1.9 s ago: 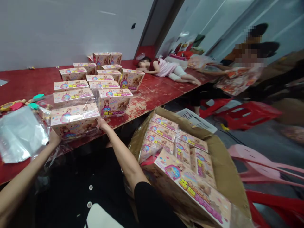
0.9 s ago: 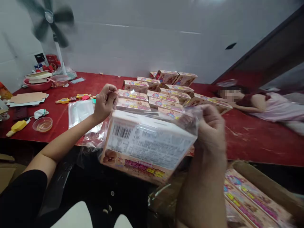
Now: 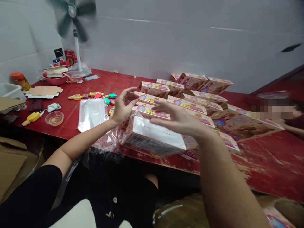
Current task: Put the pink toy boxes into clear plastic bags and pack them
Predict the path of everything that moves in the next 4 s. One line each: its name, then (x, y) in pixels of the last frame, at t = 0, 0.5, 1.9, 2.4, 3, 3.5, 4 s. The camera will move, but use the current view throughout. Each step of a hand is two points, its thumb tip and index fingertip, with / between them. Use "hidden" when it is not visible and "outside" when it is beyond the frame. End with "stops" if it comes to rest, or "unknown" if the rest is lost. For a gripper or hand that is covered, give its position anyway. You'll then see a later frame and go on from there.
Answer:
clear plastic bag: (152, 130) (147, 131) (151, 131) (156, 133) (160, 133) (157, 135) (158, 132)
left hand: (138, 99)/(135, 90) (136, 112)/(136, 103) (132, 100)/(129, 91) (146, 136)/(153, 131) (152, 132)/(151, 129) (150, 135)/(151, 132) (152, 133)/(150, 130)
right hand: (152, 117)/(152, 106) (144, 107)/(147, 100) unknown

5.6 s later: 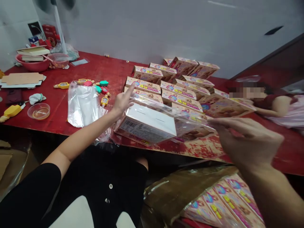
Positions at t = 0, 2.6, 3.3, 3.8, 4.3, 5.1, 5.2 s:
pink toy box: (147, 125) outside outside outside hidden hidden hidden
clear plastic bag: (153, 120) outside outside outside hidden hidden hidden
clear plastic bag: (102, 141) (102, 141) (102, 141) (102, 141) (120, 164) (104, 128) (107, 123)
right hand: (213, 120)/(204, 123) outside unknown

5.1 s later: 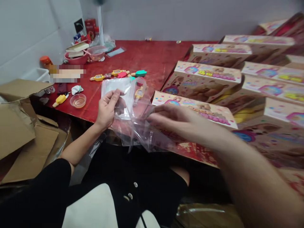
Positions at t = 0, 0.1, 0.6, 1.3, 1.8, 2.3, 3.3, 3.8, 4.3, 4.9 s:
clear plastic bag: (138, 120) (142, 114) (157, 133) (158, 149) (161, 175) (173, 164) (151, 141) (166, 127) (204, 70) (188, 103)
left hand: (119, 87)/(123, 96) (122, 89)/(125, 97) (133, 118)/(136, 107) (151, 144)/(148, 143) (162, 179)/(156, 160) (142, 141)/(137, 139) (119, 129)/(129, 125) (117, 114)/(146, 102) (155, 84)/(162, 84) (141, 114)/(144, 114)
right hand: (154, 113)/(152, 117) (152, 116)/(155, 116) (188, 101)/(194, 107) (151, 154)/(151, 152) (173, 162)/(176, 163) unknown

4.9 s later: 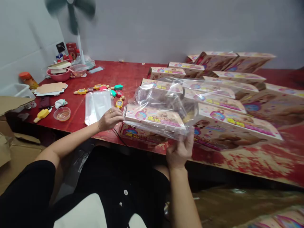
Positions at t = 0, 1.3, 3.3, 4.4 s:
pink toy box: (152, 125) (150, 124) (166, 163) (152, 122)
clear plastic bag: (158, 111) (154, 109) (164, 155) (155, 116)
left hand: (122, 122)/(124, 122) (123, 111)/(121, 114) (123, 92)/(121, 97) (131, 93)/(131, 94)
right hand: (174, 141)/(175, 130) (165, 126)/(168, 127) unknown

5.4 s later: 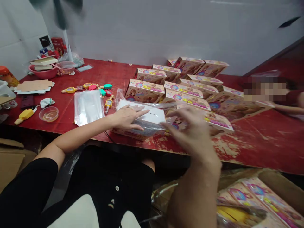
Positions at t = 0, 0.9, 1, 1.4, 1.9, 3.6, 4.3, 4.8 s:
pink toy box: (141, 120) (139, 123) (139, 123) (136, 123) stops
clear plastic bag: (143, 119) (141, 121) (141, 121) (133, 118) (131, 117) (133, 118) (139, 117) (145, 115)
left hand: (142, 129)/(147, 114) (125, 96)/(122, 83) (124, 97)/(119, 81) (117, 88)/(115, 88) (118, 96)/(117, 98) (108, 90)/(110, 74) (114, 93)/(118, 93) (111, 89)/(114, 91)
right hand: (165, 119)/(166, 115) (170, 122)/(203, 100) (168, 117)/(192, 97) (129, 101)/(130, 92) (137, 84)/(135, 85) (149, 201)/(148, 193) (178, 130)/(176, 130) (205, 107)/(206, 110)

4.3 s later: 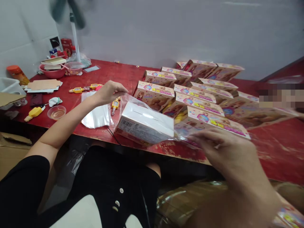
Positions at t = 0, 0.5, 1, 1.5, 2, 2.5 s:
clear plastic bag: (148, 119) (155, 118) (155, 115) (154, 124) (152, 130) (152, 126)
left hand: (124, 94)/(127, 94) (121, 89)/(123, 92) (130, 82)/(127, 80) (136, 97)/(138, 104) (121, 115)/(117, 119) (136, 103)/(132, 90)
right hand: (191, 134)/(189, 135) (222, 112)/(222, 116) unknown

